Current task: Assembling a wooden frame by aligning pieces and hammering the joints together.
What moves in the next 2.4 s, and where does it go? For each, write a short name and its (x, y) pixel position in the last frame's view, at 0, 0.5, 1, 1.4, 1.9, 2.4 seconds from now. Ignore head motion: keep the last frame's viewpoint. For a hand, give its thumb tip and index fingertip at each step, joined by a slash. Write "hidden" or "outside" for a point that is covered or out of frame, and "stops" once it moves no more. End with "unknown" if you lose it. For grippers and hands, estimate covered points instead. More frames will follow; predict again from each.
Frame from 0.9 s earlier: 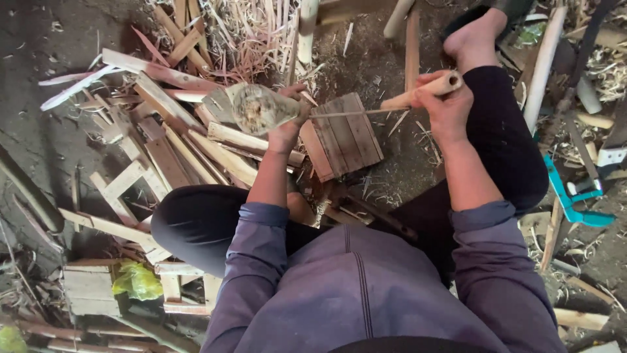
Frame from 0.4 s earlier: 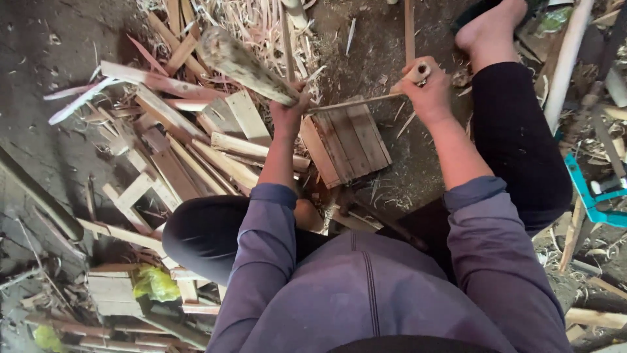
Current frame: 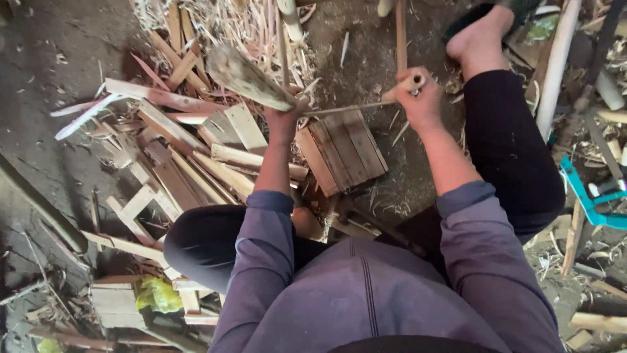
wooden frame with pole legs and crossbars: (345, 108) (348, 107) (326, 119) (298, 164) (296, 162) (268, 178)
left hand: (312, 105)/(302, 95) (301, 100)/(267, 69) (282, 87)/(238, 39) (250, 114)/(219, 89) (264, 123)/(235, 96) (251, 196)/(240, 176)
right hand: (399, 90)/(401, 79) (394, 86)/(405, 77) (432, 137)/(440, 120) (426, 151)/(431, 139) (373, 210)/(370, 196) (349, 217)/(343, 218)

